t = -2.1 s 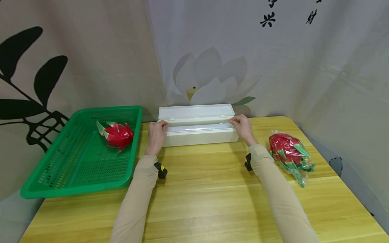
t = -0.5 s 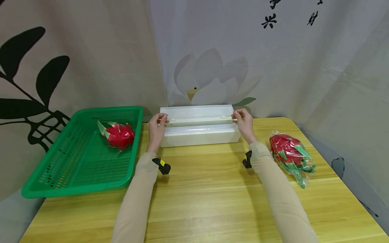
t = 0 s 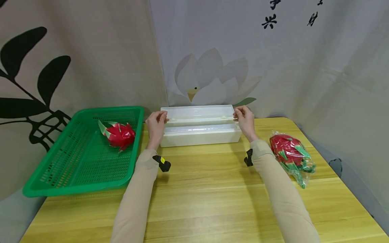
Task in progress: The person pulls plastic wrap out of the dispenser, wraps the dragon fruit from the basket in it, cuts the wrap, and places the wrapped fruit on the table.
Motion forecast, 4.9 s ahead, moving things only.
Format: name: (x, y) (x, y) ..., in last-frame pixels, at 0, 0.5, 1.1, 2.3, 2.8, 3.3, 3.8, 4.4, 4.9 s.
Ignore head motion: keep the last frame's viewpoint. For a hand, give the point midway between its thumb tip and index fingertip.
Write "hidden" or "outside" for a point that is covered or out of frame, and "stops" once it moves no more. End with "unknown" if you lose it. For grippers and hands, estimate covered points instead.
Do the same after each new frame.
clear plastic wrap sheet: (200, 121) (200, 119) (200, 116) (201, 113) (201, 111) (201, 109) (201, 107) (201, 104) (201, 101)
left hand: (163, 112) (162, 109) (162, 106) (159, 97) (158, 94) (156, 90) (156, 85) (154, 81) (153, 76)
right hand: (231, 110) (232, 107) (233, 104) (236, 96) (237, 93) (238, 89) (239, 85) (241, 79) (243, 74)

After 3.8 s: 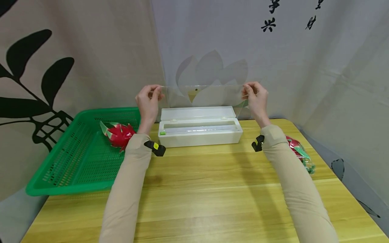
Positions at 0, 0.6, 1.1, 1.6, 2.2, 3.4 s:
clear plastic wrap sheet: (201, 107) (201, 105) (201, 102) (202, 100) (202, 96) (202, 90)
left hand: (157, 86) (156, 82) (155, 78) (153, 73) (152, 66) (148, 54)
right hand: (239, 86) (241, 80) (243, 75) (245, 70) (248, 63) (254, 51)

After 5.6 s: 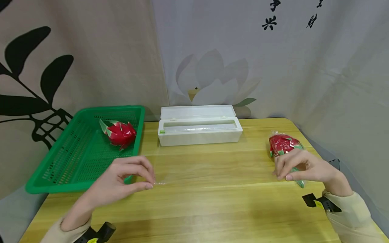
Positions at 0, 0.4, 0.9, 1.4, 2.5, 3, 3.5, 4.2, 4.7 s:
clear plastic wrap sheet: (208, 159) (207, 170) (205, 177) stops
left hand: (149, 186) (153, 210) (160, 229) (162, 232) (171, 224) (171, 224) (168, 225) (162, 220) (160, 221)
right hand: (278, 179) (269, 197) (259, 208) (252, 211) (258, 209) (237, 199) (239, 202) stops

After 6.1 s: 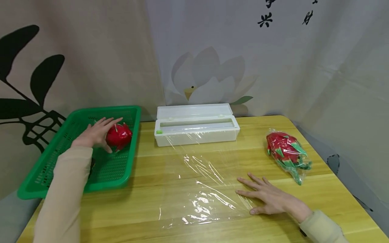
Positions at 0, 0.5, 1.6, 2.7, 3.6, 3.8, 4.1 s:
red dragon fruit with green tips: (118, 135) (117, 136) (111, 122) (184, 155) (213, 176) stops
left hand: (114, 135) (113, 136) (109, 124) (185, 155) (216, 178) stops

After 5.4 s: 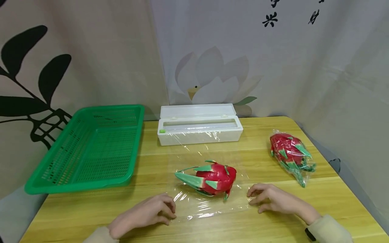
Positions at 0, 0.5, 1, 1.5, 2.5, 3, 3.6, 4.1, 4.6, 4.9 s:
clear plastic wrap sheet: (207, 175) (206, 174) (206, 169) (205, 168) (205, 167) (205, 160) (204, 156) (203, 155) (204, 152) (204, 151)
red dragon fruit with green tips: (212, 179) (212, 179) (212, 179) (212, 179) (211, 178) (209, 167) (206, 160) (206, 158) (206, 156) (206, 154)
left hand: (170, 222) (171, 210) (176, 181) (185, 170) (188, 180) (186, 164) (183, 160) (186, 155) (193, 160) (193, 158)
right hand: (248, 208) (248, 196) (237, 176) (228, 169) (224, 179) (219, 167) (215, 155) (213, 150) (211, 151) (211, 146)

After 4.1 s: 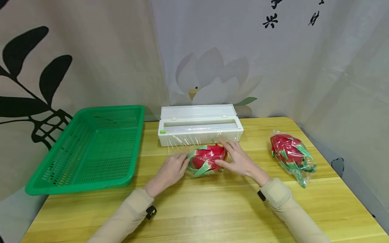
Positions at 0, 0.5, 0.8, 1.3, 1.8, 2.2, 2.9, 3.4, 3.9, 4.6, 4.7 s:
red dragon fruit with green tips: (207, 159) (207, 156) (207, 154) stops
left hand: (187, 155) (194, 161) (194, 159) (191, 154) (189, 155) (188, 154) (163, 129) stops
right hand: (213, 151) (211, 152) (211, 147) (208, 140) (208, 141) (212, 140) (192, 130) (168, 134) (161, 136) (163, 135) (164, 134)

